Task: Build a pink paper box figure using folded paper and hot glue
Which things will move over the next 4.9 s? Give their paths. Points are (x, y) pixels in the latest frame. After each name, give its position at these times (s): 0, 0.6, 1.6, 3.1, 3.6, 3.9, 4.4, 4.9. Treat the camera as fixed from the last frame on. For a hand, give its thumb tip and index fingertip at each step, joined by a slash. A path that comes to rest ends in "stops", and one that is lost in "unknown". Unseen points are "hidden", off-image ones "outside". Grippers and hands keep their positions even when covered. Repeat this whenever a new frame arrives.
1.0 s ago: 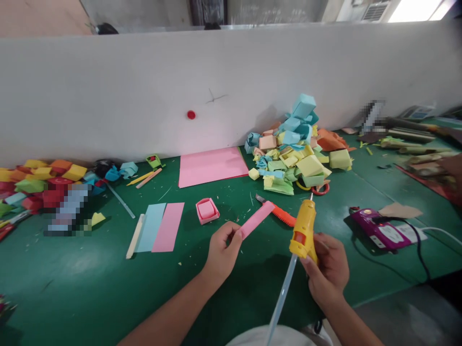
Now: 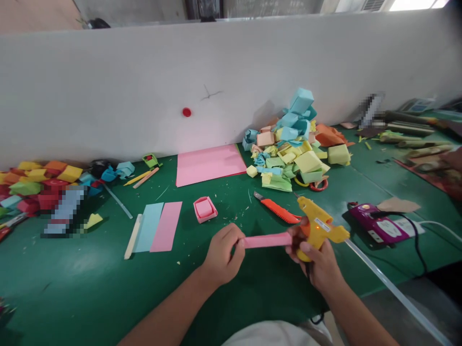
yellow hot glue gun: (318, 225) (323, 229) (325, 236) (330, 235) stops
folded pink paper strip: (266, 240) (268, 243) (271, 240) (263, 256) (259, 281) (258, 278) (261, 260) (263, 253)
left hand: (242, 238)/(242, 249) (245, 244)/(248, 251) (244, 243)/(255, 243) (255, 257)/(258, 260) (256, 284)/(257, 285) (255, 279)/(254, 279) (255, 258)/(256, 258) (258, 253)/(260, 252)
right hand: (301, 241)/(301, 227) (290, 240)/(305, 231) (338, 243)/(335, 230) (266, 257)/(265, 262) (258, 287)/(260, 287) (255, 287)/(257, 286) (261, 263)/(263, 267) (260, 256)/(265, 256)

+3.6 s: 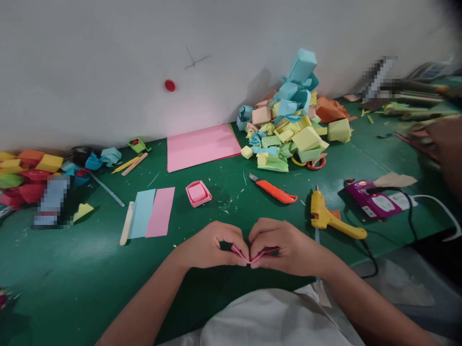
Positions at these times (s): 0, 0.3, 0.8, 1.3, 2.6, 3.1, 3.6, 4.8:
folded pink paper strip: (251, 260) (250, 258) (253, 241) (256, 234) (249, 229) (249, 235) (245, 235) (236, 233)
left hand: (248, 264)/(249, 264) (247, 259)/(246, 259) (247, 239)/(248, 239) (250, 234)/(253, 234) (242, 224)/(241, 226) (251, 244)/(253, 236) (253, 244)/(244, 240) (248, 242)/(237, 238)
right hand: (250, 267)/(251, 266) (247, 267)/(249, 265) (254, 244)/(255, 248) (253, 237)/(258, 237) (259, 231)/(262, 229) (262, 234)/(263, 235) (258, 237)/(258, 238) (244, 230)/(244, 235)

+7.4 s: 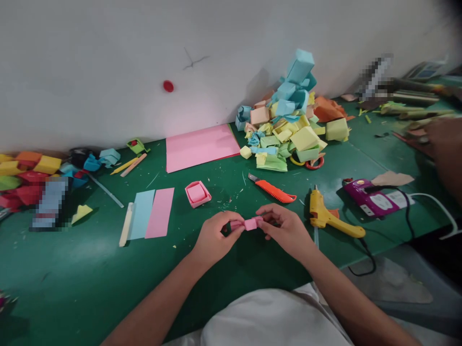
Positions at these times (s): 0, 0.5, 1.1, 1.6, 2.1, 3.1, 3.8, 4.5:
yellow hot glue gun: (321, 213) (321, 213) (321, 213) (319, 206) (260, 185) (249, 199) stops
folded pink paper strip: (249, 224) (248, 226) (247, 233) (242, 223) (230, 206) stops
left hand: (241, 226)/(244, 224) (242, 228)/(246, 223) (243, 235)/(249, 227) (239, 225)/(242, 217) (227, 209)/(226, 203) (231, 208)/(224, 201) stops
right hand: (258, 222)/(256, 216) (262, 220)/(256, 221) (340, 228)/(326, 208) (329, 217)/(323, 205) (254, 191)/(253, 203) (246, 206)/(256, 214) stops

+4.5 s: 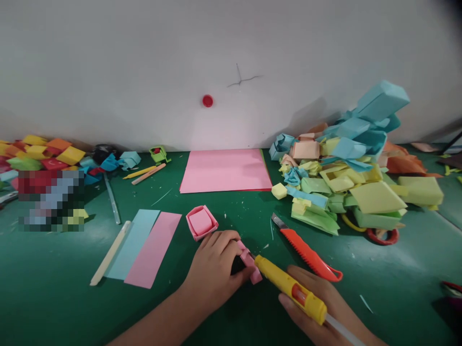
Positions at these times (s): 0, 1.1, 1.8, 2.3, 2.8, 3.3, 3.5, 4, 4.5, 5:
yellow hot glue gun: (290, 287) (292, 289) (292, 289) (293, 290) (294, 291) (295, 290) (295, 291) (296, 291) (300, 294) (290, 297)
left hand: (247, 265)/(242, 252) (243, 264)/(243, 250) (242, 262)/(242, 253) (242, 261)/(243, 253) (243, 261)/(242, 253) (243, 261)/(241, 255) (243, 262)/(242, 254) (242, 261)/(241, 255) (254, 271)/(240, 259) (253, 272)/(241, 260)
right hand: (282, 290)/(297, 311) (281, 292)/(293, 310) (282, 291)/(297, 310) (283, 292)/(300, 312) (286, 292)/(300, 312) (288, 292)/(301, 313) (287, 294)/(302, 316) (288, 294)/(301, 316) (289, 298)/(303, 314) (278, 298)/(297, 318)

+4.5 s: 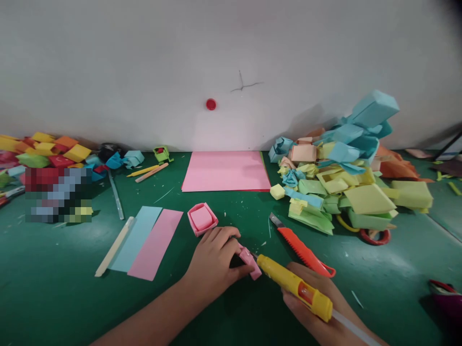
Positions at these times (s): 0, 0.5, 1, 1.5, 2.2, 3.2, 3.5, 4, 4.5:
yellow hot glue gun: (294, 285) (285, 289) (284, 287) (284, 287) (284, 288) stops
right hand: (284, 290)/(297, 306) (274, 290)/(291, 309) (273, 288)/(290, 309) (273, 290)/(289, 309) (273, 290)/(291, 308) (274, 291)/(290, 312) stops

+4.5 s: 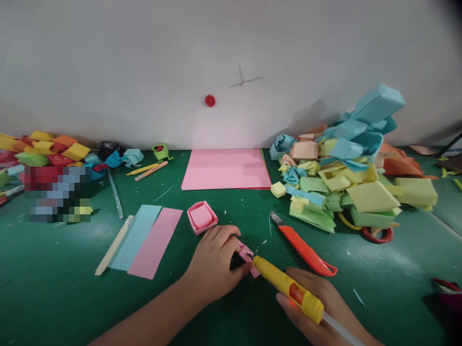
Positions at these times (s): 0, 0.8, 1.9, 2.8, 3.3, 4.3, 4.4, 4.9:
yellow hot glue gun: (288, 287) (289, 288) (297, 290) (294, 291) (293, 291) (289, 294) stops
right hand: (278, 289)/(291, 309) (282, 290)/(290, 311) (286, 292)/(297, 313) (285, 293)/(301, 314) (282, 291)/(296, 311) (277, 296)/(286, 311) stops

